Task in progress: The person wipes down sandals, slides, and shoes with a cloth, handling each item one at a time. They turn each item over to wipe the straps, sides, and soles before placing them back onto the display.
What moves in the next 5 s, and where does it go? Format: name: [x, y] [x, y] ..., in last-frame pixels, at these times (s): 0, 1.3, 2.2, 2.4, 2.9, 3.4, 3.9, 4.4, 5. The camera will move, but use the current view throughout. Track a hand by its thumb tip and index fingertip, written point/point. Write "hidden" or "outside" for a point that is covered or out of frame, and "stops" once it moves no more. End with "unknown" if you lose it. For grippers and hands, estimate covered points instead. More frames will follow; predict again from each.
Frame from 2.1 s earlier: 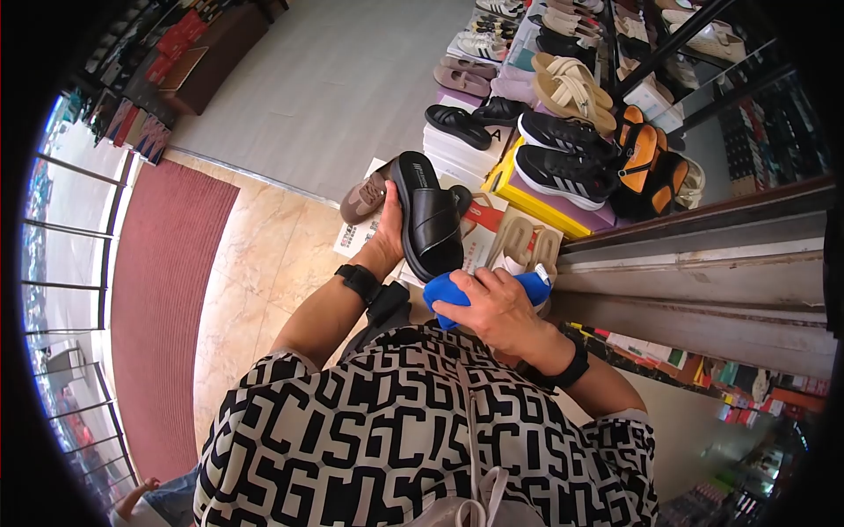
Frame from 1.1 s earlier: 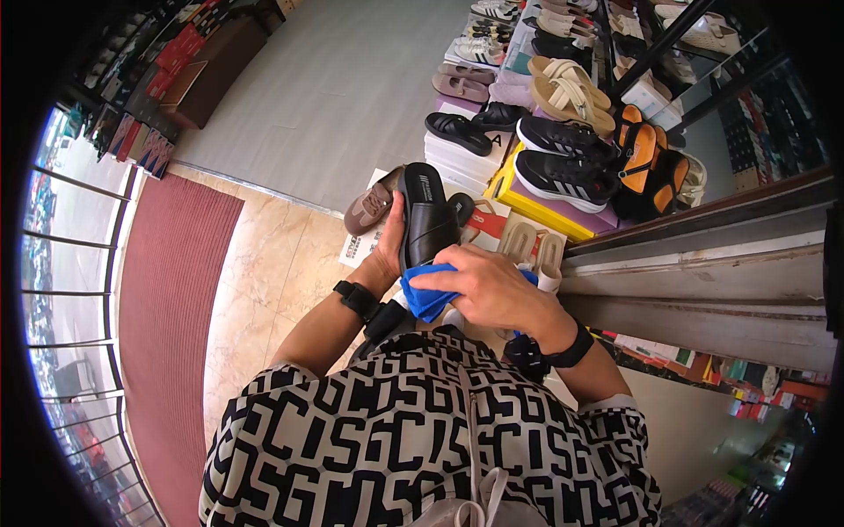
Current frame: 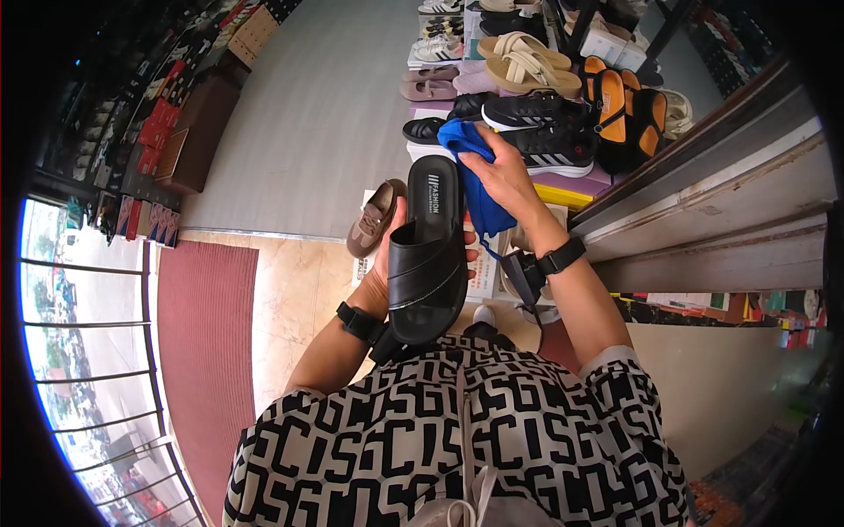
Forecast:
black slide sandal: [430, 250] [392, 219] [452, 232] [457, 248] [444, 214] [441, 215] [467, 243] [483, 239] [481, 243]
blue cloth: [477, 178] [490, 261] [503, 242] [528, 194] [434, 267] [492, 265] [499, 284] [505, 273] [509, 267]
left hand: [393, 196]/[466, 214] [338, 193]/[397, 183] [427, 220]/[457, 222] [413, 233]/[467, 236] [406, 210]/[454, 208] [415, 206]/[441, 199] [434, 222]/[462, 228] [465, 225]/[469, 232] [437, 235]/[445, 236]
right hand: [462, 156]/[465, 129] [482, 247]/[478, 218] [508, 208]/[508, 193] [526, 169]/[539, 149] [449, 291]/[434, 253] [485, 248]/[477, 226] [494, 263]/[487, 256] [501, 252]/[498, 255] [506, 245]/[500, 244]

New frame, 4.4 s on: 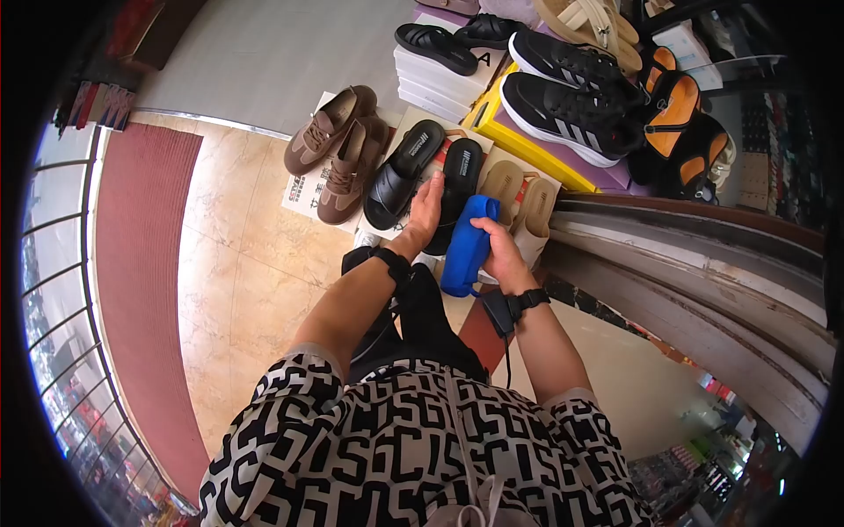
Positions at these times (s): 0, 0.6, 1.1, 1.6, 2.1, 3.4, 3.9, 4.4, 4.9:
black slide sandal: [402, 174] [402, 174] [390, 159] [384, 148] [384, 164] [219, 186] [187, 236] [190, 225] [286, 185]
blue cloth: [468, 245] [476, 243] [405, 216] [399, 212] [392, 231] [412, 225] [426, 179] [434, 98] [394, 138]
left hand: [437, 172]/[439, 177] [396, 176]/[406, 176] [386, 152]/[386, 158] [399, 155]/[383, 169] [390, 169]/[382, 187] [296, 103]/[365, 136] [287, 120]/[344, 156] [314, 113]/[364, 155] [365, 93]/[407, 137]
right hand: [472, 220]/[467, 219] [482, 216]/[474, 210] [409, 190]/[408, 184] [407, 188]/[405, 184] [394, 211]/[398, 199] [428, 170]/[405, 174] [418, 94]/[407, 122] [418, 62]/[463, 18] [356, 126]/[363, 94]

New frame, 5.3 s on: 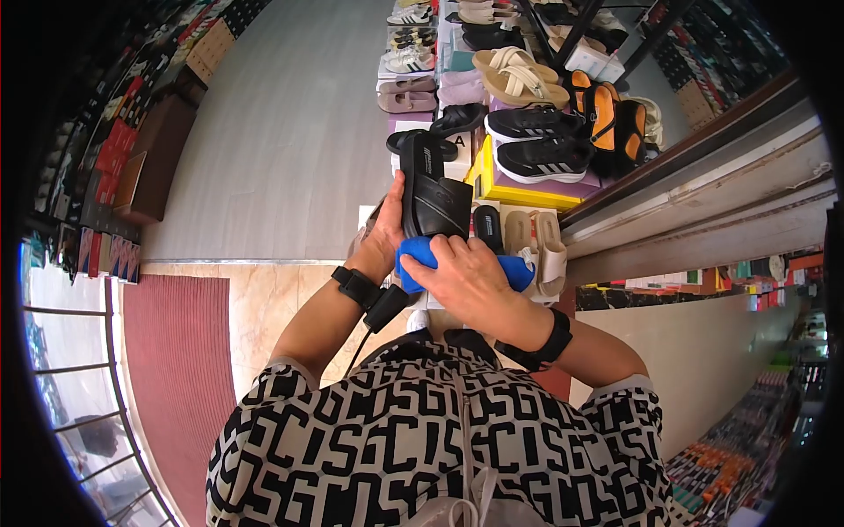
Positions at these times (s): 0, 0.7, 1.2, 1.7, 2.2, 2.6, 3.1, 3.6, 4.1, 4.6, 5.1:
black slide sandal: [433, 206] [438, 218] [360, 215] [290, 263] [333, 251] [378, 193] [387, 167] [395, 194] [451, 220] [441, 211] [436, 201]
blue cloth: [448, 265] [455, 195] [460, 249] [371, 234] [382, 180] [454, 224] [413, 218] [483, 254] [489, 242] [510, 178] [416, 254]
left hand: [403, 170]/[447, 181] [411, 171]/[450, 184] [343, 179]/[380, 174] [270, 228]/[302, 212] [308, 223]/[364, 208] [341, 177]/[382, 170] [362, 155]/[404, 157] [359, 168]/[399, 168] [421, 210]/[438, 209] [404, 212]/[450, 207] [400, 196]/[436, 198]
right hand: [436, 273]/[412, 257] [453, 200]/[430, 177] [469, 244]/[441, 216] [381, 237]/[351, 210] [370, 162]/[362, 140] [431, 199]/[425, 178] [427, 238]/[418, 195] [478, 235]/[476, 211] [482, 217]/[467, 211] [510, 163]/[524, 146] [430, 276]/[413, 233]

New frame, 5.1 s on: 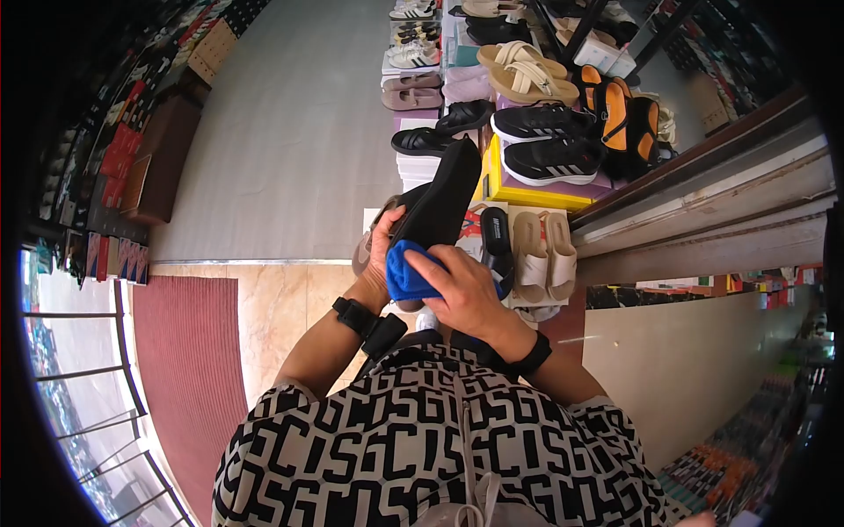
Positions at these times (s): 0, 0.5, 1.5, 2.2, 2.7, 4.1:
black slide sandal: [435, 217] [477, 219] [460, 252] [456, 244] [449, 235] [449, 235]
blue cloth: [415, 271] [487, 270] [490, 286] [480, 274] [453, 295] [387, 261]
left hand: [400, 207]/[438, 209] [413, 210]/[440, 212] [438, 234]/[453, 245] [441, 235]/[440, 245] [375, 265]/[382, 274] [384, 217]/[412, 249]
right hand: [431, 292]/[411, 252] [487, 249]/[481, 226] [483, 264]/[477, 265] [478, 256]/[478, 253] [441, 276]/[442, 268] [380, 269]/[387, 239]

